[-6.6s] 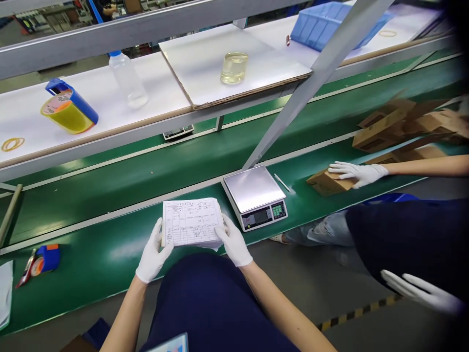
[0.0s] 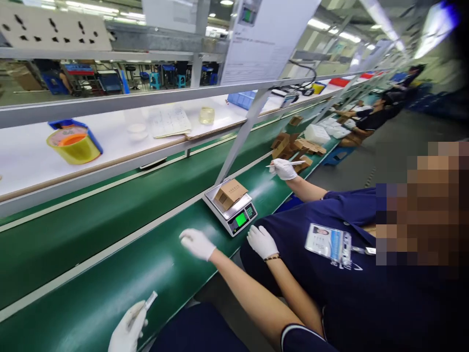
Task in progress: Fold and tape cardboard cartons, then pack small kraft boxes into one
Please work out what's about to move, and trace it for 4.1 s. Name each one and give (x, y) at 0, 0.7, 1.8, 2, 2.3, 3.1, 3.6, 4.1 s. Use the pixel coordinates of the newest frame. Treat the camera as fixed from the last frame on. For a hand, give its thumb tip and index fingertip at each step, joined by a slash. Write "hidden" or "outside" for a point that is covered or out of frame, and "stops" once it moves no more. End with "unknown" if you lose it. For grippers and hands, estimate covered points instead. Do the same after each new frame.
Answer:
rolled label sheet: (149, 302) outside outside (95, 344) (102, 342) (81, 346) outside outside
left hand: (145, 311)/(144, 307) outside outside outside outside outside/(57, 316) outside/(51, 340) outside
right hand: (184, 240)/(180, 238) outside outside/(91, 342) (97, 342)/(108, 328) (107, 341)/(115, 325) (92, 350)/(95, 338) outside outside

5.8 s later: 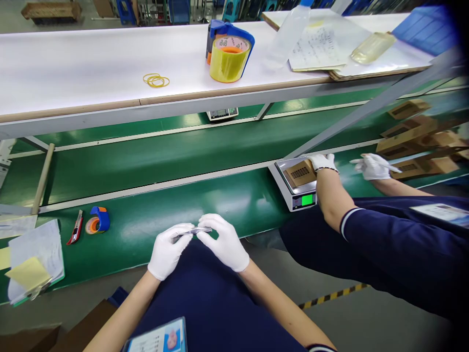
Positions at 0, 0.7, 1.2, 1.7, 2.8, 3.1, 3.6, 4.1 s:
rolled label sheet: (194, 231) (194, 234) (194, 234) (184, 234) (177, 229) stops
small kraft box: (301, 173) (301, 173) (301, 173) (227, 199) (209, 212) stops
left hand: (191, 235)/(194, 233) (190, 232)/(190, 231) (193, 230)/(193, 230) (178, 225)/(184, 226) (170, 220)/(176, 222) stops
right hand: (201, 231)/(198, 229) (205, 228)/(200, 223) (205, 227)/(200, 227) (223, 205)/(219, 195) (214, 202)/(214, 205) (213, 204)/(212, 206) (213, 203)/(212, 206) (221, 203)/(224, 202)

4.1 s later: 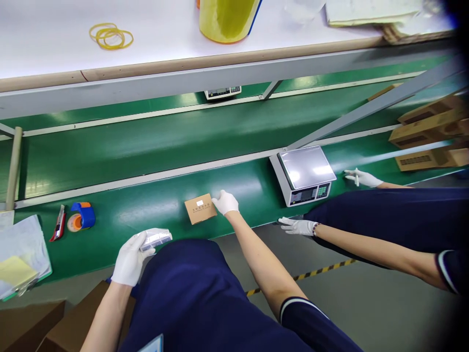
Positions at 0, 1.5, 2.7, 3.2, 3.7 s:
rolled label sheet: (156, 240) (213, 243) (210, 241) (215, 240) (204, 250)
left hand: (148, 231)/(157, 230) (216, 243)/(214, 236) (216, 240)/(211, 229) (212, 243)/(204, 228) (201, 250)/(198, 248)
right hand: (213, 200)/(217, 199) (220, 236)/(219, 241) (217, 236)/(214, 239) (227, 236)/(223, 217) (211, 243)/(204, 231)

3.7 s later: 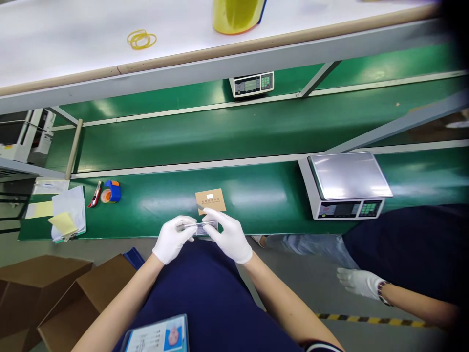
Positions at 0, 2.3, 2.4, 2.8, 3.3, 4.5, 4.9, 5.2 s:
rolled label sheet: (199, 228) (124, 232) (124, 231) (107, 228) (118, 219) (119, 223) (136, 222) (137, 221)
small kraft box: (210, 201) (164, 199) (161, 198) (160, 186) stops
left hand: (196, 227)/(195, 226) (112, 231)/(124, 227) (112, 229)/(124, 225) (97, 222)/(110, 221) (114, 211)/(123, 210) (112, 216)/(122, 214) (131, 215)/(137, 212) unknown
right hand: (207, 224)/(202, 211) (155, 191)/(172, 178) (152, 188)/(169, 176) unknown

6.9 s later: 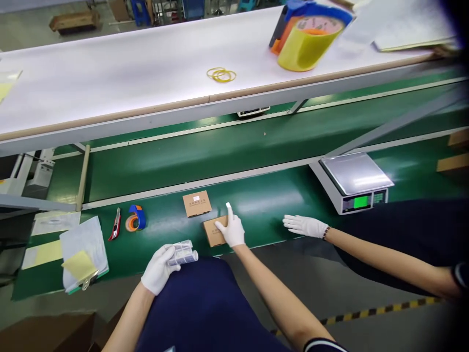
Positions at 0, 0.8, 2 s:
rolled label sheet: (182, 254) (168, 249) (166, 249)
small kraft box: (217, 231) (199, 226) (202, 225)
left hand: (176, 246)/(179, 247) (161, 242)/(164, 244) (160, 242)/(163, 244)
right hand: (218, 221)/(231, 205) (208, 217)/(207, 221) (214, 217)/(220, 214)

